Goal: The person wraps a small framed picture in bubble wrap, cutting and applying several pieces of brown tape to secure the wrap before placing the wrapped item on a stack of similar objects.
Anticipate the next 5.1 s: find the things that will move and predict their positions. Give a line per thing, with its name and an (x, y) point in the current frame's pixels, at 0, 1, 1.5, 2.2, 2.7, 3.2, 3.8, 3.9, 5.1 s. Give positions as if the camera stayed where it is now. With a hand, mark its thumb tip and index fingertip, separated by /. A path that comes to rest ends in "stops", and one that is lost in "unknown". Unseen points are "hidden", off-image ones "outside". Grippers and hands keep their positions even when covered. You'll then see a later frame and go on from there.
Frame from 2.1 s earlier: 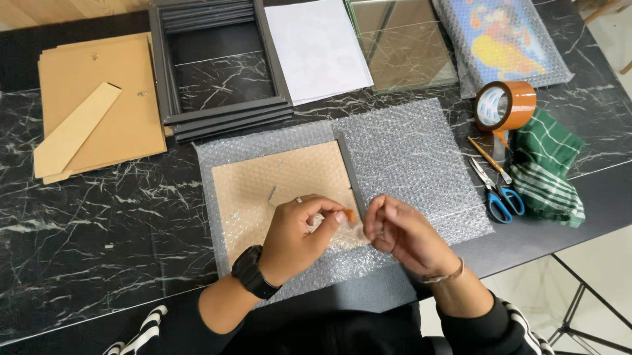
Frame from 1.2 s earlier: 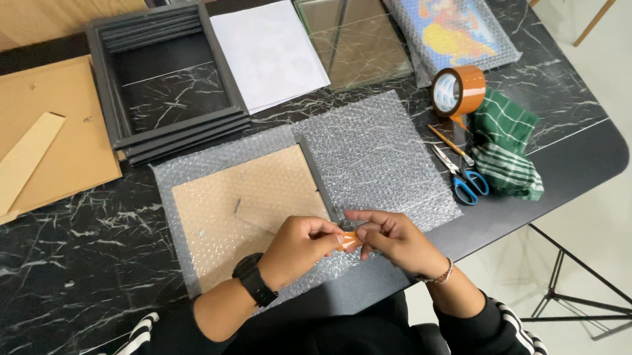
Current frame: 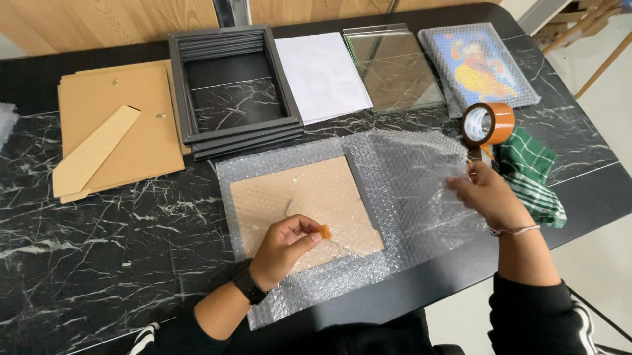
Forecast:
clear bubble wrap sheet: (346, 212) (307, 227) (301, 228) (304, 219) stops
piece of brown tape: (325, 232) (249, 237) (252, 235) (274, 234) (276, 245) (273, 245) (265, 226) stops
left hand: (324, 235)/(324, 227) (224, 249)/(248, 235) (232, 246)/(251, 226) (267, 240)/(274, 233) (270, 246)/(274, 241) (271, 252)/(275, 242) (261, 230)/(263, 223) (260, 227)/(261, 222) (255, 224)/(243, 216)
right hand: (451, 181)/(458, 177) (273, 245)/(283, 242) (302, 254)/(299, 189) (272, 251)/(272, 231) (288, 240)/(282, 234) (286, 246)/(280, 233) (274, 226)/(275, 225) (273, 227)/(274, 224) (272, 222)/(276, 219)

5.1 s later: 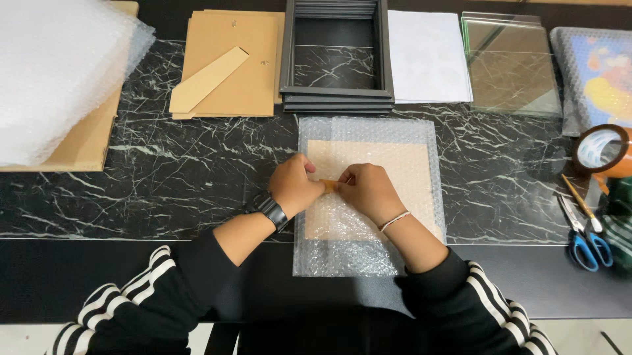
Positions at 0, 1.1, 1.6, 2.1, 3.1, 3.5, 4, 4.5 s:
piece of brown tape: hidden hidden hidden hidden (366, 209) (363, 216) (395, 198) (440, 118)
left hand: (323, 185)/(313, 175) (311, 186)/(305, 177) (321, 190)/(313, 189) (365, 199)/(353, 203) (365, 202)/(356, 206) (362, 202)/(354, 211) (384, 192)/(370, 173) (320, 132)/(299, 129)
right hand: (338, 188)/(341, 187) (324, 219)/(321, 191) (325, 220)/(320, 195) (355, 217)/(355, 208) (362, 220)/(357, 203) (366, 219)/(367, 220) (405, 206)/(406, 210) (445, 112)/(437, 133)

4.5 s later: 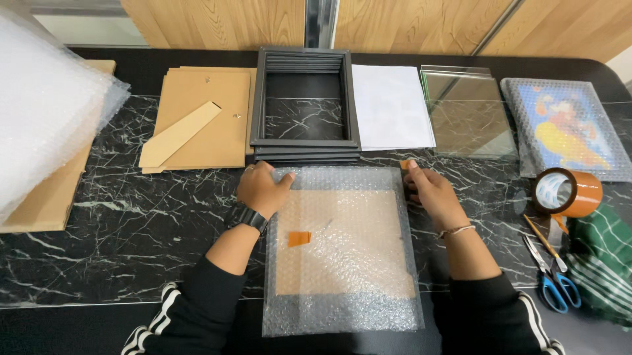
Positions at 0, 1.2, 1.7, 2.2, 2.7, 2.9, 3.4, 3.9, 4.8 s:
clear bubble wrap sheet: (342, 247) (342, 252) (341, 254) (341, 257) (339, 262) (340, 262) (342, 262) (337, 262) (335, 264)
piece of brown tape: (405, 164) (410, 163) (393, 164) (383, 174) (379, 218) (381, 220) hidden hidden hidden
left hand: (293, 179)/(272, 175) (323, 187)/(316, 179) (319, 182)/(313, 188) (317, 195)/(329, 189) (335, 209)/(340, 182) (332, 205)/(343, 189) (333, 206)/(343, 195) stops
right hand: (408, 159)/(404, 177) (419, 161)/(392, 174) (398, 160)/(378, 182) (386, 175)/(377, 176) (378, 223)/(374, 198) (381, 224)/(376, 200) (351, 195)/(352, 189) (347, 199)/(354, 194) (341, 201)/(347, 199)

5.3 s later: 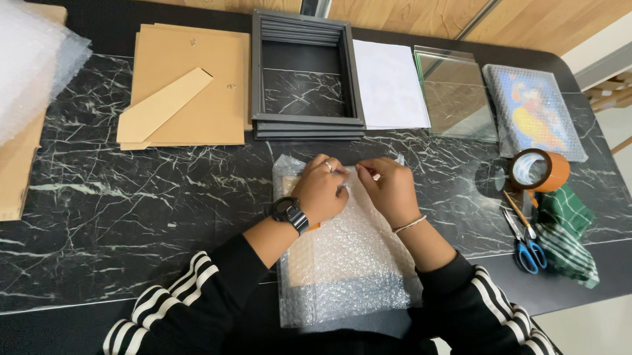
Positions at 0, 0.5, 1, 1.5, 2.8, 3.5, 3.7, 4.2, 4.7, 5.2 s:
clear bubble wrap sheet: (346, 245) (350, 245) (351, 245) (347, 245) (349, 246) (352, 238) (356, 241) (352, 240) (355, 241) (352, 229)
left hand: (343, 189)/(347, 180) (343, 188)/(346, 181) (344, 186)/(342, 183) (342, 190)/(344, 181) (345, 193)/(350, 182) (371, 195)/(359, 188) (377, 182)/(377, 166) (345, 178)/(342, 153) (308, 191)/(306, 171) (313, 195)/(311, 169)
right hand: (360, 169)/(360, 166) (356, 161)/(354, 159) (353, 182)/(350, 181) (348, 188)/(353, 174) (363, 197)/(360, 180) (533, 214)/(528, 206) (528, 217)/(521, 213) (385, 173)/(376, 156) (393, 194)/(389, 170) (469, 180)/(472, 160)

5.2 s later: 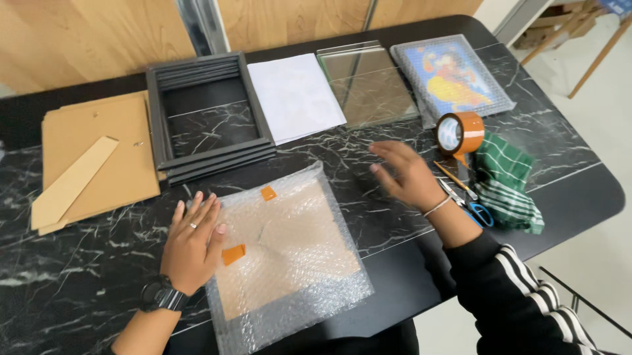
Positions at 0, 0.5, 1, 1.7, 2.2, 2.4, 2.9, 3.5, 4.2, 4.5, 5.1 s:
roll of brown tape: (459, 133) (459, 133) (462, 132) (457, 123) (377, 159) (356, 166) (379, 169) (390, 160) (388, 157) (391, 161) (391, 163)
left hand: (224, 228)/(219, 202) (391, 179)/(387, 175) (468, 143)/(439, 142) (426, 157)/(417, 152) (341, 200)/(337, 202) (321, 212)/(318, 213) (344, 210)/(337, 196) (381, 211)/(381, 204) (399, 195)/(370, 177) (401, 196)/(380, 183) (399, 202)/(390, 188)
right hand: (373, 169)/(370, 149) (485, 140)/(504, 125) (470, 131)/(465, 136) (473, 115)/(461, 116) (389, 155)/(383, 148) (372, 158)/(363, 153) (380, 166)/(383, 159) (388, 163)/(392, 150) (388, 166)/(393, 151) (466, 210)/(477, 207) (468, 227)/(474, 215)

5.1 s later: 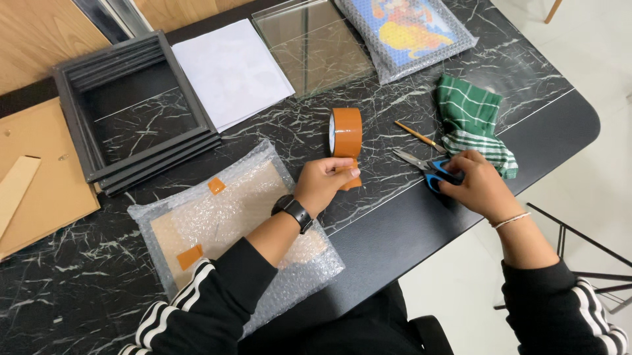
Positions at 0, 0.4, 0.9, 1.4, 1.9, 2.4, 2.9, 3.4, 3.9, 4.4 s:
blue-handled scissors: (431, 170) (424, 199) (410, 189) (394, 186) (386, 185) (384, 187) (391, 190) (422, 177) (413, 156) (415, 156)
left hand: (358, 173)/(350, 159) (350, 179)/(356, 160) (347, 179)/(349, 158) (353, 196)/(352, 162) (351, 198)/(349, 164) (351, 198)/(352, 162) (351, 203)/(353, 160) (351, 208)/(357, 164) stops
right hand: (438, 184)/(444, 171) (435, 213)/(440, 209) (418, 195)/(418, 200) (403, 192)/(402, 198) (393, 192)/(399, 196) (392, 195)/(400, 196) (398, 197)/(406, 199) (429, 189)/(443, 192) (416, 168)/(427, 155) (350, 186)/(364, 128)

